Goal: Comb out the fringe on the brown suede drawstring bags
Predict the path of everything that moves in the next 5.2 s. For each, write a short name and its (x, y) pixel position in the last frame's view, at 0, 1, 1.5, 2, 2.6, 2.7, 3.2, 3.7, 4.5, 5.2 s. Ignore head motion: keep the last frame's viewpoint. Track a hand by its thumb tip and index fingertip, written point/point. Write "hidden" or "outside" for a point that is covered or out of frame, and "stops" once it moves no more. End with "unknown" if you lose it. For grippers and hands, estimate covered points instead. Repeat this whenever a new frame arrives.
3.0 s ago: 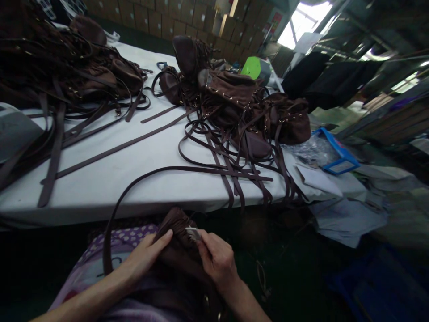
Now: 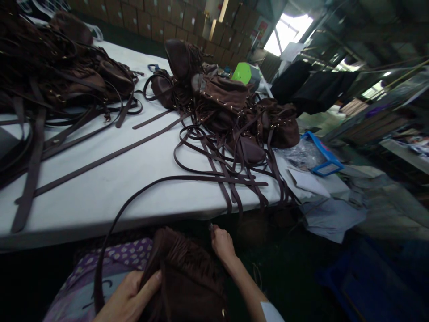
brown suede fringed bag: (184, 282) (187, 286) (180, 282) (187, 296) (177, 290) (178, 290) (178, 291) (177, 293) (177, 295) (181, 300)
small pale comb: (212, 229) (191, 231) (196, 227) (190, 233) (178, 266) (179, 257) (224, 229) (170, 250) (187, 232) (200, 233)
left hand: (168, 267)/(160, 298) (176, 279)/(173, 302) (162, 277)/(161, 298) outside/(207, 306) outside outside outside outside (186, 251)/(186, 258) (183, 252)/(182, 263)
right hand: (214, 228)/(211, 230) (187, 237)/(191, 240) (197, 228)/(195, 229) (194, 239)/(191, 237) (186, 271)/(186, 274) (185, 264)/(185, 266) (224, 233)/(219, 237) (178, 259)/(177, 260) (192, 242)/(190, 232) (206, 241)/(203, 230)

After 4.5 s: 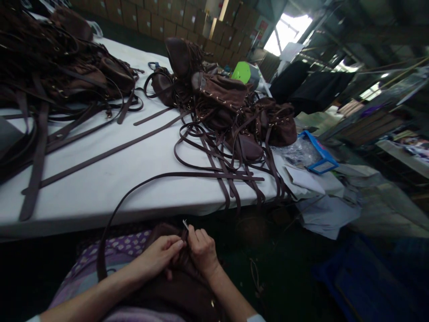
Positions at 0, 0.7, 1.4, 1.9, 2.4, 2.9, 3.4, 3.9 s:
small pale comb: (186, 225) (199, 225) (192, 230) (191, 235) (175, 252) (219, 226) (188, 223) (178, 262)
left hand: (185, 241)/(185, 248) (182, 241)/(182, 253) (185, 241)/(185, 244) (191, 232)/(185, 242) (168, 250)/(163, 235) (161, 256)/(156, 238) (163, 259)/(156, 238) (161, 254)/(155, 237)
right hand: (191, 234)/(189, 225) (204, 233)/(201, 223) (196, 237)/(191, 234) (198, 244)/(193, 237) (187, 256)/(182, 252) (221, 231)/(218, 233) (192, 229)/(190, 235) (188, 260)/(188, 265)

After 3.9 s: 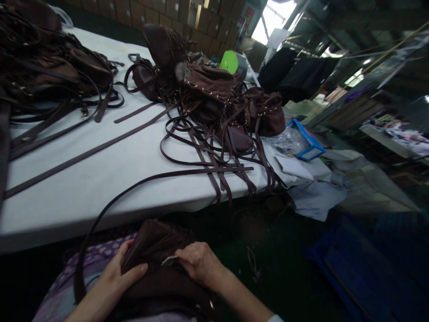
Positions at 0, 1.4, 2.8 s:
small pale comb: (170, 260) (212, 227) (176, 240)
left hand: (148, 255)/(144, 238) (142, 253)/(136, 234) (147, 268)/(145, 235)
right hand: (180, 257)/(180, 262) (217, 220)/(213, 222) (184, 242)/(178, 246)

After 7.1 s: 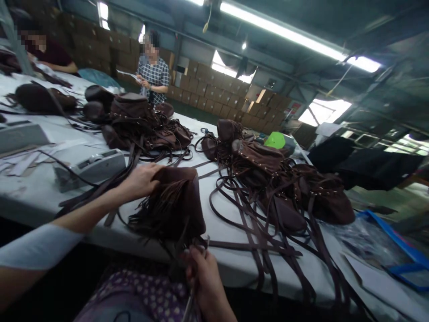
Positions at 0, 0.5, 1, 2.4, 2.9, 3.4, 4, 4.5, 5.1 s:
brown suede fringed bag: (174, 206) (191, 204) (201, 200) (163, 219) (151, 217) (142, 215) (168, 200) (164, 209) (162, 204)
small pale comb: (197, 273) (219, 246) (203, 200) (185, 219) (199, 230) (212, 241) (213, 255) (219, 252) (195, 230)
left hand: (160, 179)/(166, 167) (173, 201)/(177, 204) (192, 189)/(193, 192) unknown
right hand: (192, 242)/(190, 250) (212, 221)/(208, 226) (186, 203)/(202, 194) (169, 216)/(167, 227) unknown

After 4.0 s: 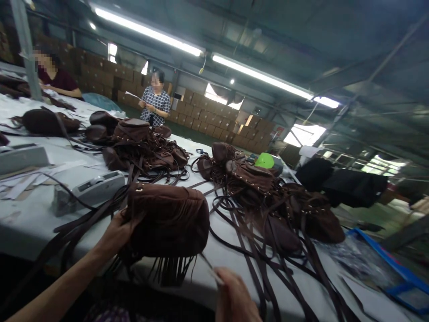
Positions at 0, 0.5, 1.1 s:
brown suede fringed bag: (168, 222) (161, 232) (163, 226)
small pale comb: (214, 275) (220, 272) (196, 252)
left hand: (147, 213)/(145, 214) (139, 211)/(132, 204) (156, 244)/(156, 236)
right hand: (221, 284)/(217, 277) (226, 253)/(221, 244) (195, 248)/(191, 254)

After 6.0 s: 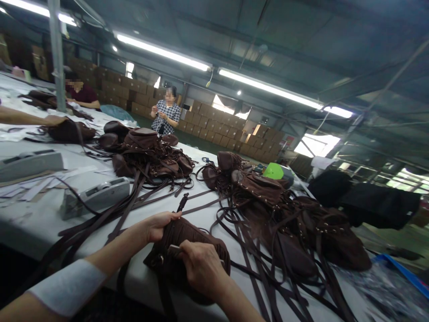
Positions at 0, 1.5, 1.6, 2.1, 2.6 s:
brown suede fringed bag: (188, 255) (180, 218) (191, 242) (189, 232) (185, 223)
small pale comb: (177, 249) (205, 247) (202, 217) (180, 254) (156, 290)
left hand: (188, 213)/(186, 223) (187, 193)/(188, 200) (194, 200)/(195, 208) (196, 204)/(193, 209) (186, 193)/(185, 197)
right hand: (184, 254)/(183, 257) (209, 251)/(203, 258) (209, 220)/(206, 224) (187, 262)/(182, 261) (179, 267)/(182, 269)

